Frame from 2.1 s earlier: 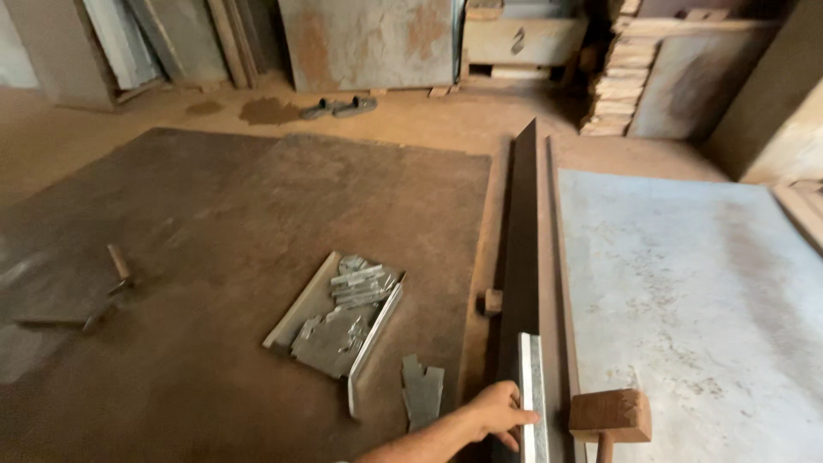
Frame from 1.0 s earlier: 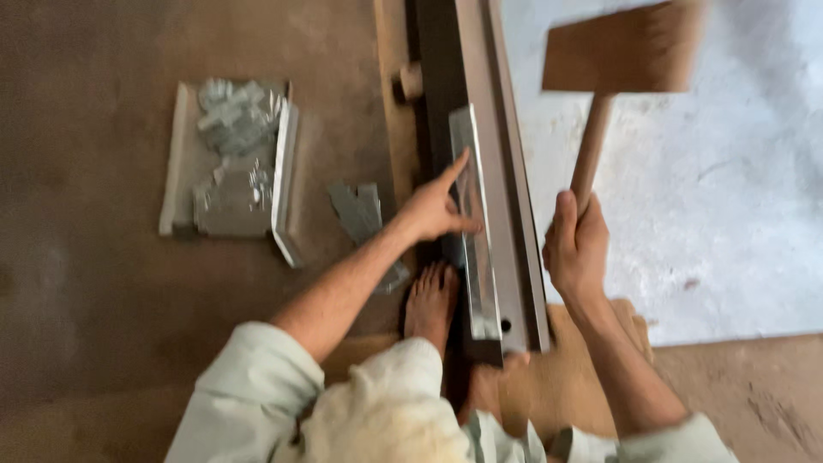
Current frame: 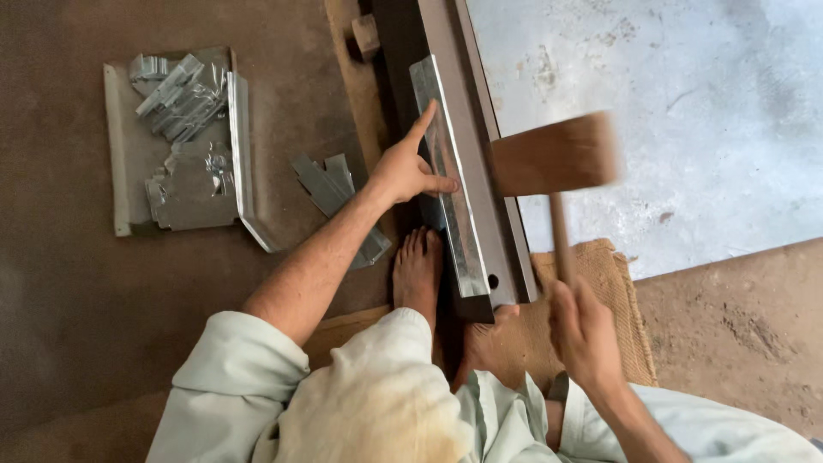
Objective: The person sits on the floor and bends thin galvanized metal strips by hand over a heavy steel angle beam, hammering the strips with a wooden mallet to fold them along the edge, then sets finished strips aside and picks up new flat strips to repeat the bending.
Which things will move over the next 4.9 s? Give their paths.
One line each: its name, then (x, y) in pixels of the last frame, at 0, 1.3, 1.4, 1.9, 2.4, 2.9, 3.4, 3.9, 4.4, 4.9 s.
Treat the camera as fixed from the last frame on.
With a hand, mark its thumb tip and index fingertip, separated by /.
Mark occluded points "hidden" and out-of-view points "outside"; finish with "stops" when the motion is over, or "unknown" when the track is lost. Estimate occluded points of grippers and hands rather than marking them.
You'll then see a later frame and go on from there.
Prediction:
wooden mallet: (554, 167) (544, 365) (544, 365) (524, 255) (634, 284) (670, 221) (584, 162) (512, 117) (531, 39) (528, 44)
long galvanized metal strip: (449, 176) (488, 193) (474, 181) (441, 159) (443, 164) (443, 166) (440, 164) (442, 166) (444, 167) (448, 170)
left hand: (454, 191)/(428, 102) (500, 197)/(497, 175) (483, 185)/(478, 175) (451, 175)/(413, 99) (450, 186)/(426, 100) (450, 185)/(425, 95) (450, 189)/(427, 97) (448, 190)/(423, 99) (451, 187)/(423, 102) (453, 168)/(418, 131)
right hand: (562, 288)/(555, 304) (487, 255)/(493, 246) (513, 261)/(527, 242) (543, 353)/(558, 347) (581, 354)/(566, 368) (588, 309)/(565, 342) (567, 268)/(553, 285) (525, 205)/(523, 220) (519, 137)/(518, 157) (506, 186)/(531, 188)

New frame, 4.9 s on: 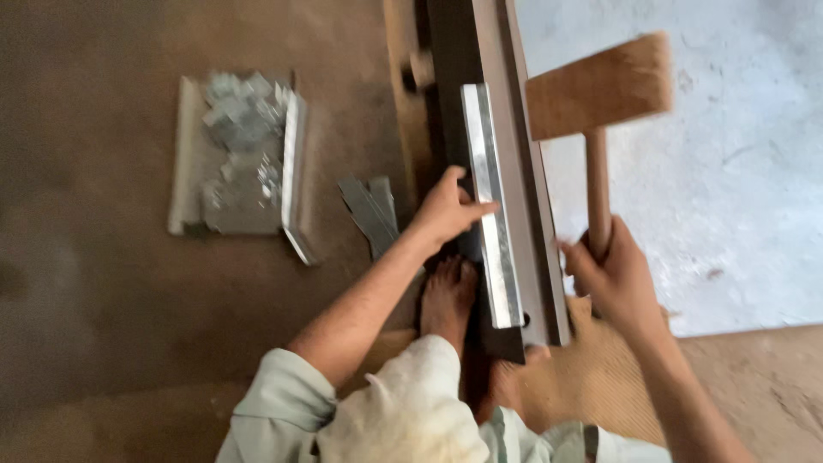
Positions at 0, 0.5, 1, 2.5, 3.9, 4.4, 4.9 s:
wooden mallet: (597, 103) (721, 255) (678, 292) (733, 357) (619, 239) (616, 247) (585, 214)
long galvanized metal strip: (491, 206) (491, 234) (508, 286) (398, 256) (424, 252) (408, 252) (368, 252)
left hand: (497, 204)/(465, 164) (474, 198)/(443, 182) (446, 231)/(422, 215) (484, 244)/(482, 228) (474, 249)/(460, 234) (473, 250)/(451, 239) (441, 250)/(416, 248)
right hand: (554, 232)/(579, 237) (574, 332)/(613, 330) (601, 359)/(613, 366) (598, 395)/(609, 386) (593, 344)/(578, 336) (585, 324)/(558, 341) (584, 309)/(574, 328)

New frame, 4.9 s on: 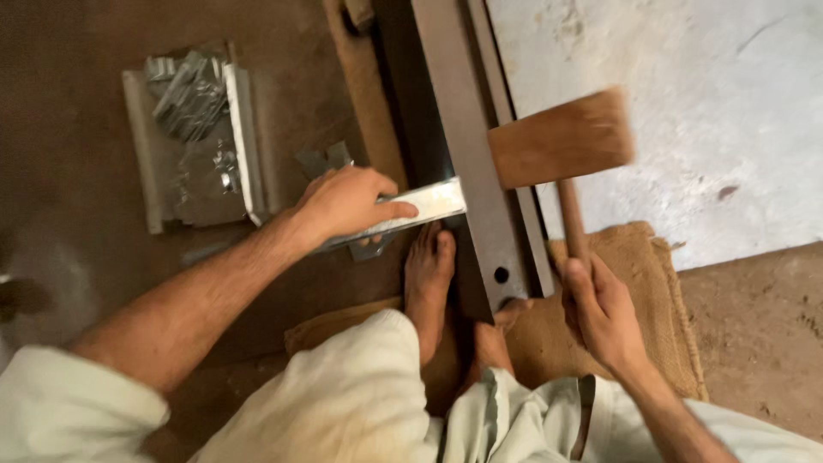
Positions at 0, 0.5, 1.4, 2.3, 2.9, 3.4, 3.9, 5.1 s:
wooden mallet: (561, 149) (555, 184) (699, 211) outside (563, 135) (525, 123) (739, 248) (569, 189)
long galvanized metal strip: (332, 228) (334, 230) (413, 202) (507, 238) (479, 240) (484, 242) (472, 244) (439, 113)
left hand: (409, 213)/(387, 213) (402, 219)/(375, 222) (432, 199)/(430, 182) (505, 98)/(507, 79) (445, 108)/(435, 106) (449, 106)/(438, 106) (395, 245)/(398, 224) (467, 199)/(450, 191)
right hand: (572, 258)/(565, 279) (560, 287)/(551, 310) (605, 294)/(626, 303) (535, 174)/(570, 158) (579, 235)/(572, 266) (552, 215)/(546, 247) (687, 342)/(666, 365) (565, 293)/(569, 304)

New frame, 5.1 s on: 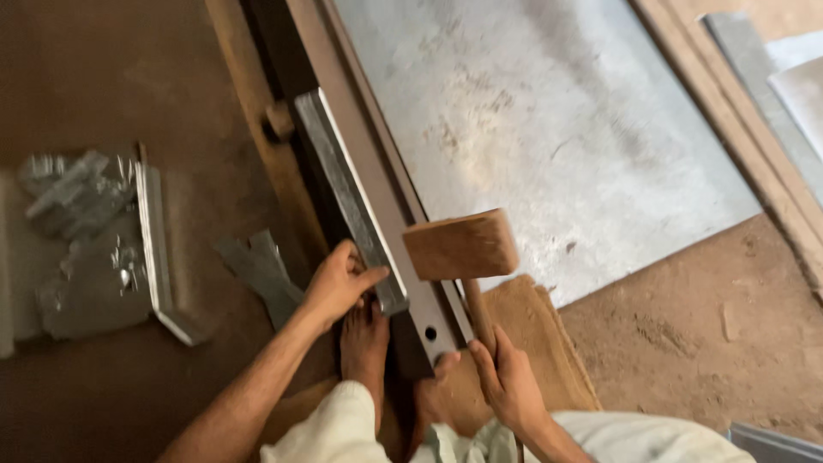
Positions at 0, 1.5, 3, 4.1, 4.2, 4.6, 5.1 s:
wooden mallet: (462, 253) (472, 314) stops
long galvanized metal strip: (352, 202) (413, 291) (144, 224) (161, 234) stops
short galvanized metal strip: (264, 282) (264, 282) (264, 282) (236, 288) (234, 287) (266, 280) (327, 282)
left hand: (383, 270)/(367, 265) (336, 284)/(309, 279) (169, 288)/(144, 280) (258, 273)/(237, 262) (254, 269)/(236, 256) (307, 264)/(301, 234) (343, 272)/(342, 231)
right hand: (474, 337)/(479, 348) (496, 310)/(506, 300) (383, 309)/(385, 287) (377, 316)/(379, 310) (378, 315)/(379, 308) (360, 324)/(357, 301) (402, 318)/(393, 314)

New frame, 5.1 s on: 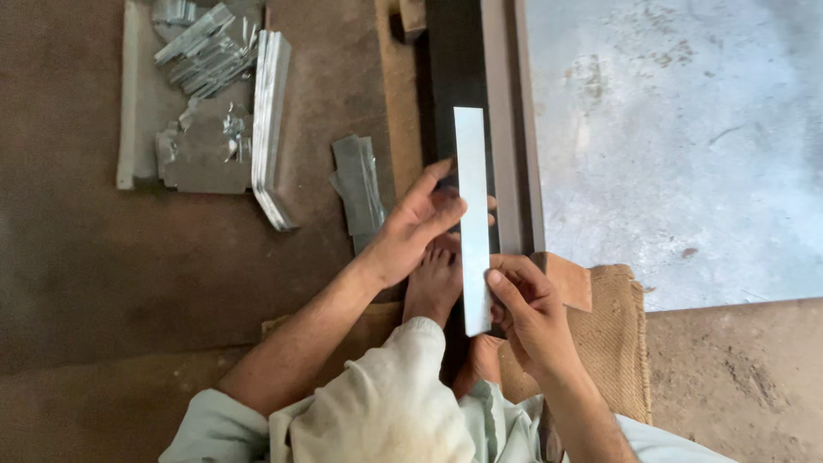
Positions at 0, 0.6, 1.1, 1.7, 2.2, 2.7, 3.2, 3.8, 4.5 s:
wooden mallet: (563, 284) (563, 284) (550, 293) (538, 267) (534, 266) (511, 274) (541, 264) (554, 238) (607, 232)
short galvanized metal strip: (473, 221) (571, 199) (527, 153) (551, 162) (540, 169) (552, 167) (496, 160) stops
left hand: (459, 208)/(466, 162) (469, 192)/(451, 167) (466, 146)/(451, 124) (467, 156)/(455, 140) (456, 155)/(453, 159) (464, 154)/(462, 174) (476, 152)/(476, 174) stops
right hand: (495, 274)/(484, 266) (474, 277)/(480, 255) (528, 361)/(541, 352) (526, 360)/(540, 368) (523, 360)/(541, 367) (516, 369)/(535, 377) (535, 366)/(542, 377) (564, 339)/(561, 346) (582, 327)/(564, 347)

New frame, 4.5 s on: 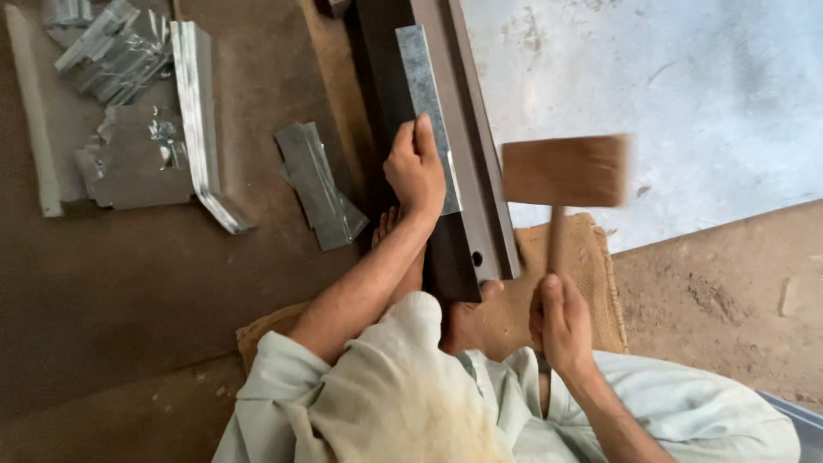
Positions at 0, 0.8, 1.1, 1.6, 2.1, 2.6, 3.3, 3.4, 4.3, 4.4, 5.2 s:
wooden mallet: (563, 181) (605, 274) (559, 216) (524, 152) (514, 157) (504, 184) (521, 136) (575, 100) (511, 182) (564, 176) (572, 171)
short galvanized metal strip: (431, 120) (445, 190) (446, 203) (441, 212) (443, 210) (445, 208) (455, 201) stops
left hand: (424, 120)/(426, 137) (448, 185)/(438, 194) (429, 151)/(428, 165) (416, 115)/(417, 141) stops
right hand: (551, 277)/(538, 301) (567, 386)/(552, 409) (549, 326)/(552, 364) (512, 255)/(508, 274) (512, 264)/(506, 269) (502, 278)/(516, 287) (533, 257)/(533, 274) (562, 244)/(550, 262) (539, 269)/(536, 298) (558, 279)/(547, 305) (551, 259)/(540, 290)

